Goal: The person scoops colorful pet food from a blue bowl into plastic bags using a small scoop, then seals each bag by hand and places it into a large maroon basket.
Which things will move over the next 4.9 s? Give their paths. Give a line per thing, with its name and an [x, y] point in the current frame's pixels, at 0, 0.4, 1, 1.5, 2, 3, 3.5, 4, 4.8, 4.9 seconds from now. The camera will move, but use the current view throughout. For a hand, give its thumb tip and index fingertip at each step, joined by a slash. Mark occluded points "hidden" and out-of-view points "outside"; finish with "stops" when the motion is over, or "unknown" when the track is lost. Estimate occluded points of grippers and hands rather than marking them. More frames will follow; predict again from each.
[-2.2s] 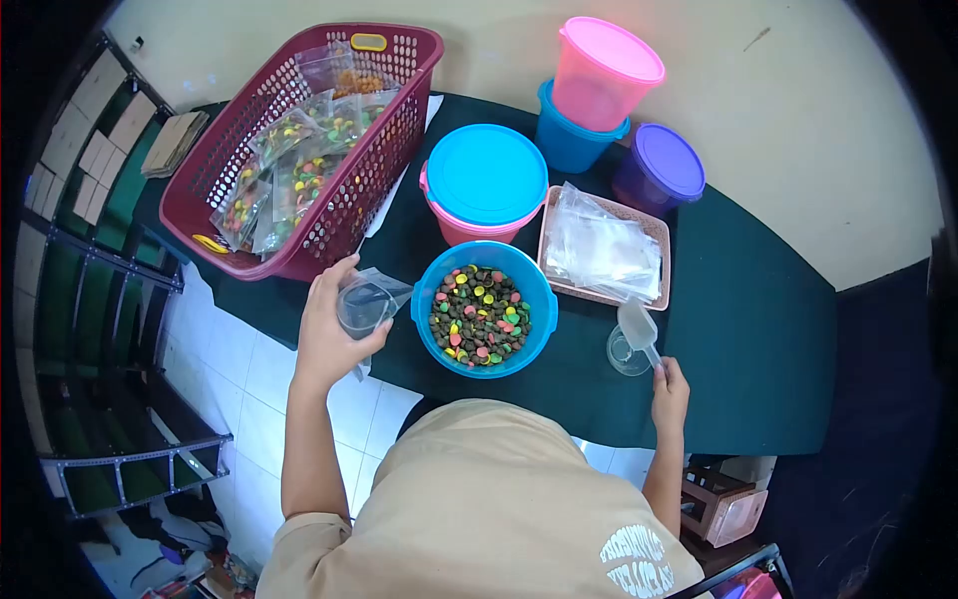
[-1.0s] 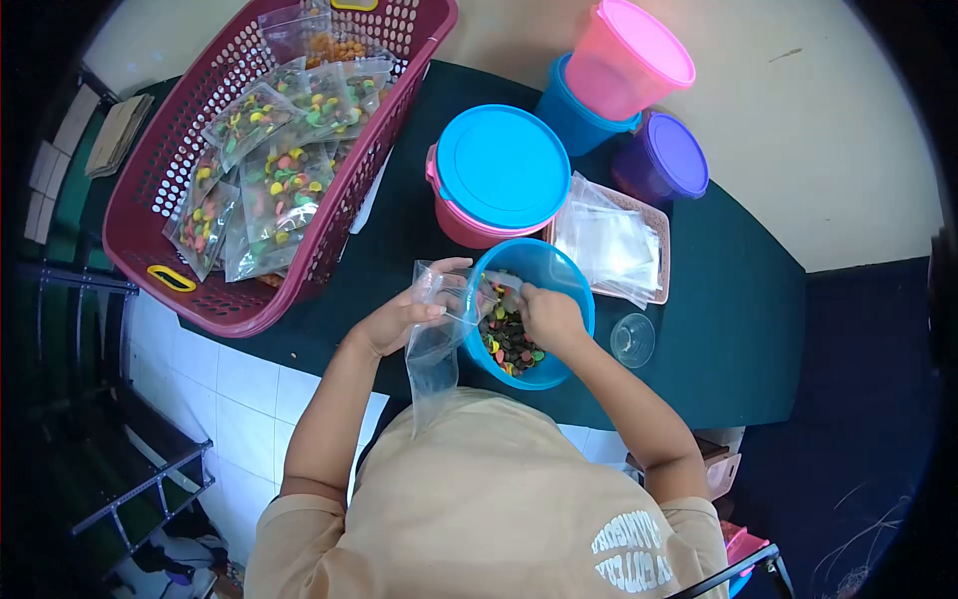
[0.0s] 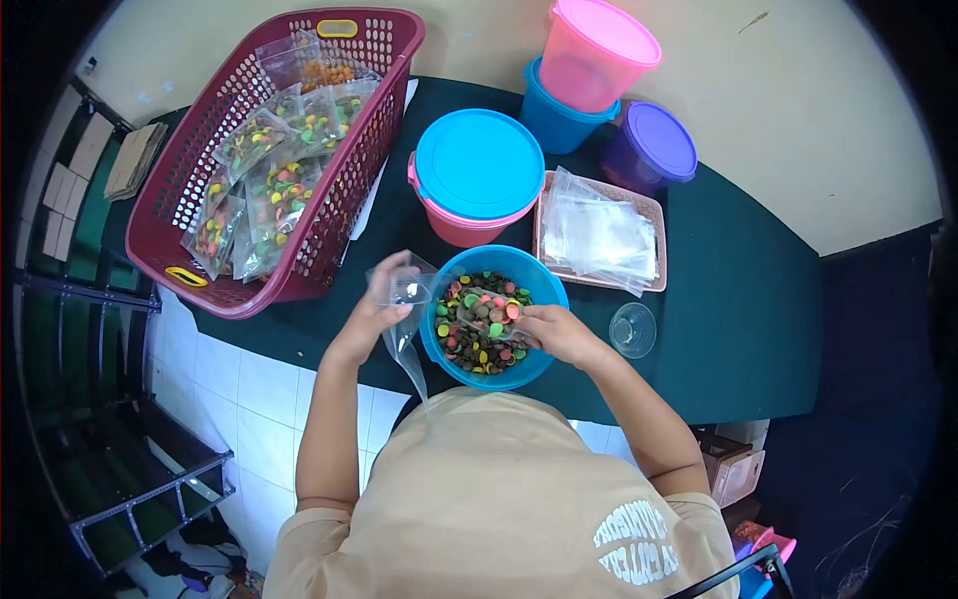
small clear plastic scoop: [497, 311] [528, 305] [522, 311] [519, 319] [520, 312] [535, 286] [516, 304] [518, 353] [505, 357] [507, 351]
clear zip bag with pet food: [404, 314] [428, 311] [456, 330] [462, 332] [473, 330] [395, 335] [420, 336] [441, 345] stops
blue bowl of pet food: [493, 317] [493, 317] [493, 317] [493, 317] [493, 317] [493, 317] [500, 316] [522, 332] [531, 335] [531, 335]
left hand: [410, 313]/[411, 259] [444, 354]/[415, 258] [479, 369]/[467, 276] [485, 372]/[479, 279] [491, 374]/[476, 270] [419, 343]/[406, 264] [428, 314]/[418, 267] [442, 315]/[450, 264] stops
right hand: [515, 317]/[513, 335] [554, 310]/[557, 309] [547, 311]/[553, 305] [543, 323]/[549, 310] [547, 323]/[552, 297] [557, 305]/[557, 294] [536, 336]/[531, 327] [546, 378]/[548, 368] [533, 371]/[539, 366] [537, 362]/[543, 359]

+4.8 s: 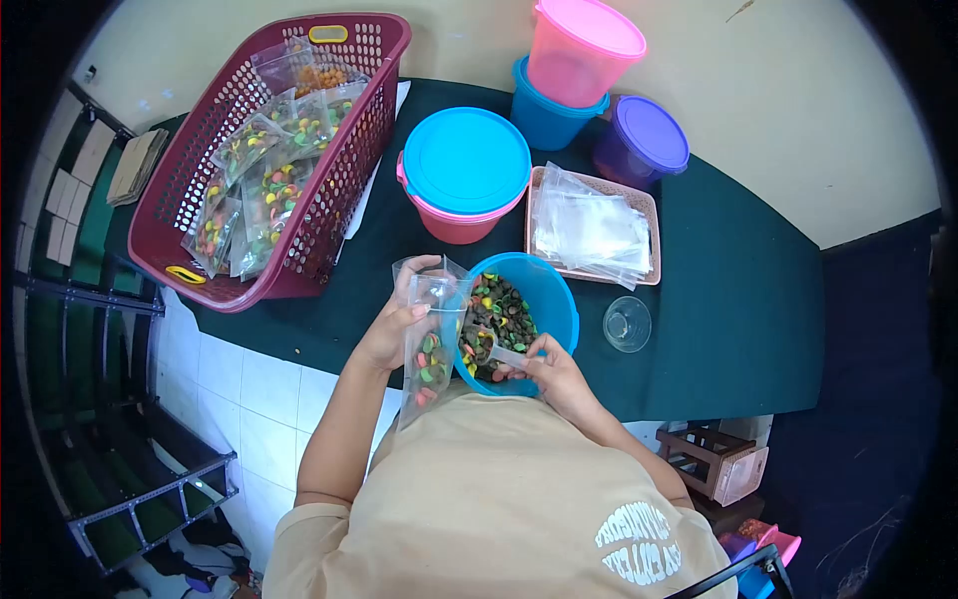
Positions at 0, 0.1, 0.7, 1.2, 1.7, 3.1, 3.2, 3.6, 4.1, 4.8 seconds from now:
small clear plastic scoop: [493, 349] [494, 343] [500, 318] [522, 306] [539, 306] [534, 314] [537, 314] [534, 317] [520, 322] [546, 296]
clear zip bag with pet food: [430, 337] [431, 337] [427, 333] [417, 323] [448, 318] [455, 329] [454, 329] [457, 329] [461, 333] [467, 343]
blue bowl of pet food: [512, 323] [512, 324] [508, 322] [495, 314] stops
left hand: [424, 310]/[438, 261] [423, 308]/[436, 260] [420, 311]/[431, 258] [429, 310]/[416, 257] [465, 346]/[453, 277] [479, 361]/[482, 285] [477, 361]/[480, 285] [481, 363]/[484, 287] [484, 363]/[485, 287] [462, 326]/[526, 248]
right hand: [521, 363]/[527, 358] [524, 353]/[530, 351] [536, 331]/[543, 330] [573, 314]/[576, 314] [599, 302]/[602, 300] [591, 305]/[595, 304] [591, 304]/[595, 303] [593, 305]/[598, 304] [572, 319]/[579, 312] [610, 296]/[614, 274]

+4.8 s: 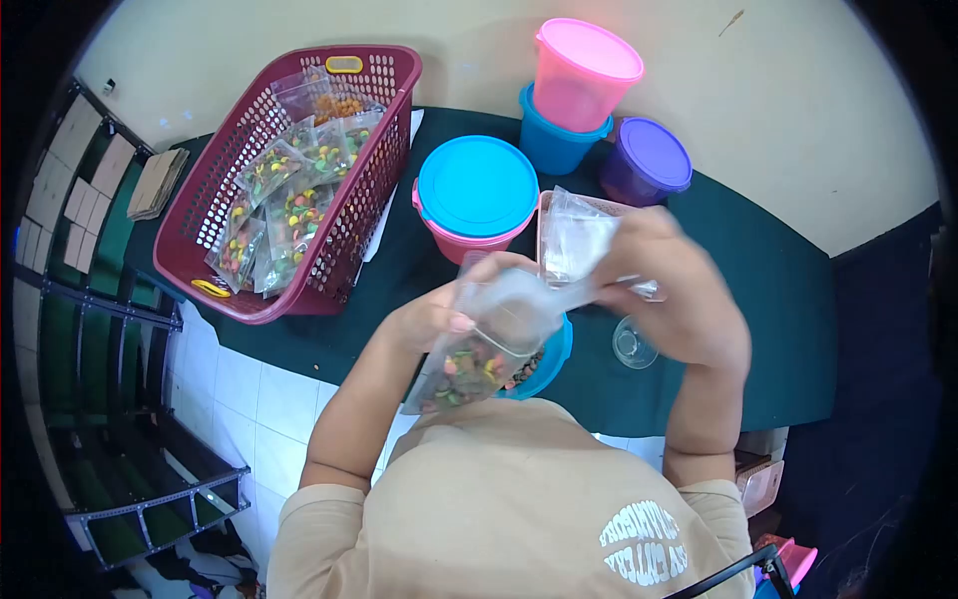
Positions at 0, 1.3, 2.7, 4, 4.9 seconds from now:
small clear plastic scoop: [542, 304] [642, 353] stops
clear zip bag with pet food: [476, 352] [384, 360] [387, 361] [559, 382] [578, 390]
round blue lid: [477, 186] [485, 185] [502, 314] [514, 313] [514, 313]
left hand: [470, 334]/[530, 266] [364, 349]/[366, 273] [367, 364]/[357, 263] [519, 374]/[521, 363] [554, 385]/[553, 379]
right hand: [600, 303]/[600, 282] [509, 237]/[500, 224] [480, 396]/[484, 379] [606, 377]/[605, 365] [603, 390]/[606, 379]

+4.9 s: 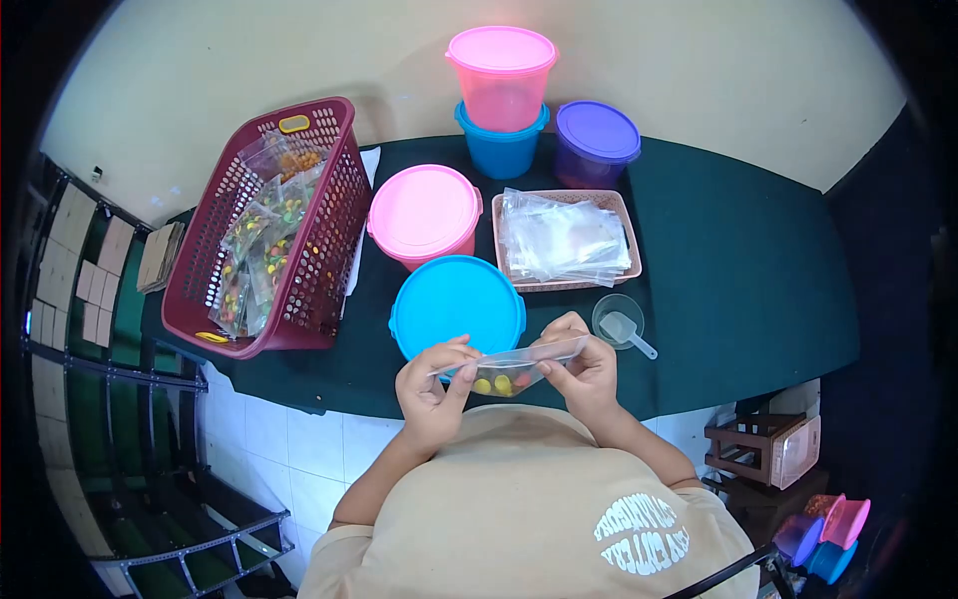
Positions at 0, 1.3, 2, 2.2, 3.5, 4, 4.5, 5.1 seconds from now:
clear zip bag with pet food: [501, 370] [526, 385] [532, 369] [526, 363] [547, 343] [528, 365] [531, 368] [611, 278]
left hand: [472, 367]/[471, 361] [521, 389]/[512, 389] [520, 380]/[519, 377] [510, 376]/[508, 375] [543, 381]/[556, 359] [520, 373]/[516, 367] [477, 372]/[470, 366] [292, 317]/[314, 295]
right hand: [534, 367]/[532, 355] [532, 394]/[531, 381] [537, 367]/[538, 360] [542, 354]/[541, 352] [549, 366]/[579, 337] [554, 373]/[559, 365] [559, 372]/[567, 367] [567, 323]/[557, 309]

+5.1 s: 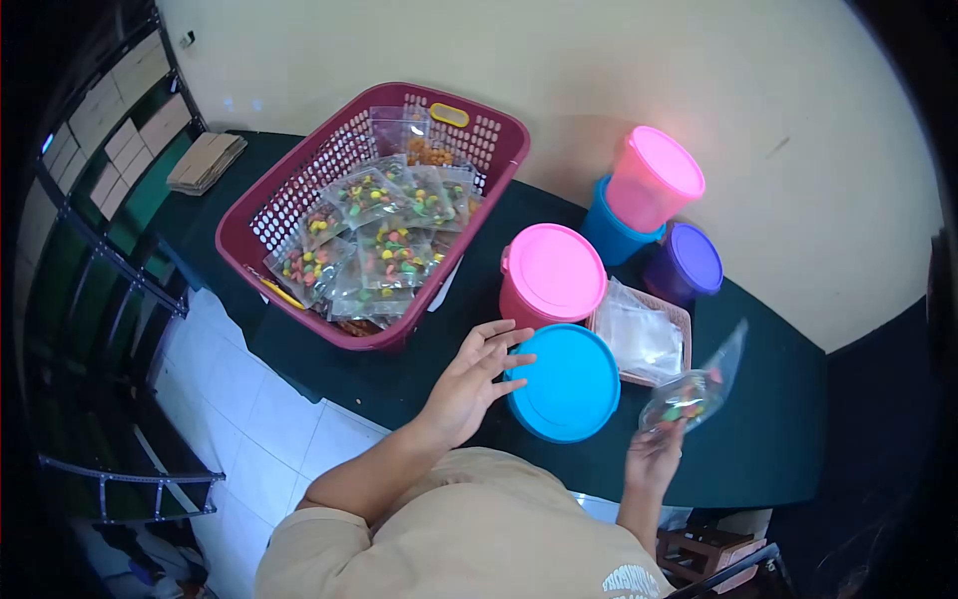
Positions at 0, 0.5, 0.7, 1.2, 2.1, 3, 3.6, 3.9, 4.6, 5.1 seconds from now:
clear zip bag with pet food: [693, 389] [510, 313] [429, 179] [408, 190] stops
empty clear zip bag: hidden hidden hidden [641, 336] [641, 336] [642, 336] [645, 342] [650, 411] [654, 427] [652, 429]
left hand: [499, 347]/[512, 329] [433, 342]/[451, 301] [340, 201]/[353, 172] [361, 329]/[365, 313] [597, 431]/[602, 427] [593, 440]/[599, 430] [593, 447]/[597, 425] [642, 438]/[633, 401] [657, 462]/[656, 449] [651, 453]/[654, 447]
right hand: [684, 419]/[673, 406] [489, 348]/[496, 328] [448, 180]/[466, 186] [540, 442]/[546, 439] [619, 370]/[632, 361] [611, 365]/[624, 357] [655, 365]/[656, 370] [661, 455]/[664, 450] stops

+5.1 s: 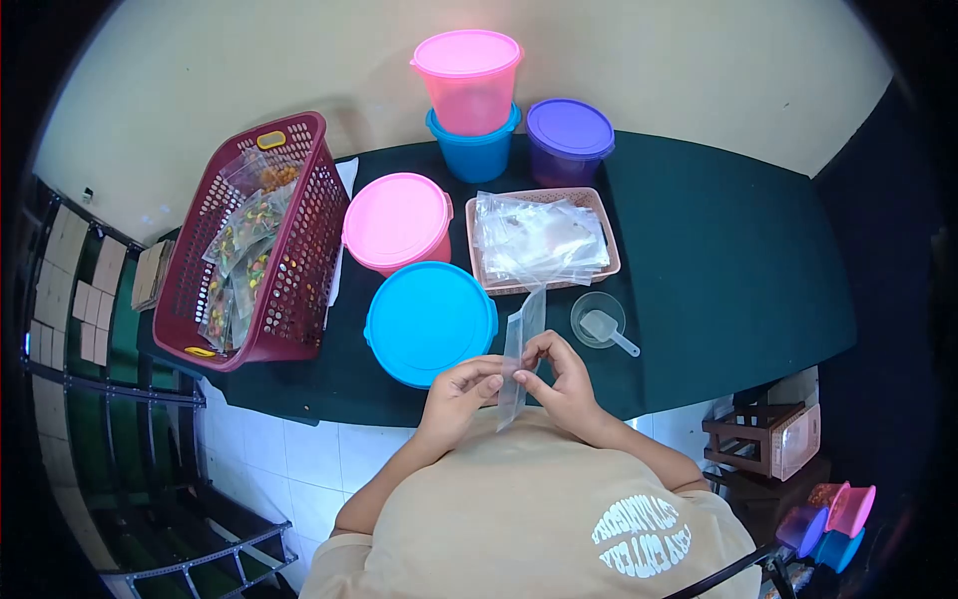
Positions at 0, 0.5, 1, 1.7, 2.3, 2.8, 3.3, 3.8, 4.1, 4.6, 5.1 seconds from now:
round blue lid: [431, 323] [431, 323] [431, 323] [431, 323] [431, 323] [431, 323] [431, 323] [410, 315] [382, 234] [394, 215] [394, 215]
empty clear zip bag: [522, 344] [514, 332] [522, 329] [535, 341] [554, 331] [469, 356] [374, 386] [309, 360] [330, 358] [323, 355] [358, 348]
left hand: [500, 378]/[512, 368] [509, 383]/[513, 379] [503, 379]/[501, 370] [513, 391]/[510, 374] [504, 395]/[498, 387] [488, 433]/[487, 373] [401, 414]/[347, 368] [329, 384]/[267, 330] [335, 385]/[301, 328] [313, 367]/[315, 311] [326, 317]/[360, 287]
right hand: [515, 378]/[526, 361] [506, 392]/[521, 356] [508, 394]/[507, 375] [510, 404]/[516, 397] [520, 388]/[524, 388] [511, 381]/[495, 366] [446, 386]/[435, 362] [444, 379]/[437, 370] [405, 280]/[403, 275] [580, 304]/[596, 284] [620, 343]/[628, 347]

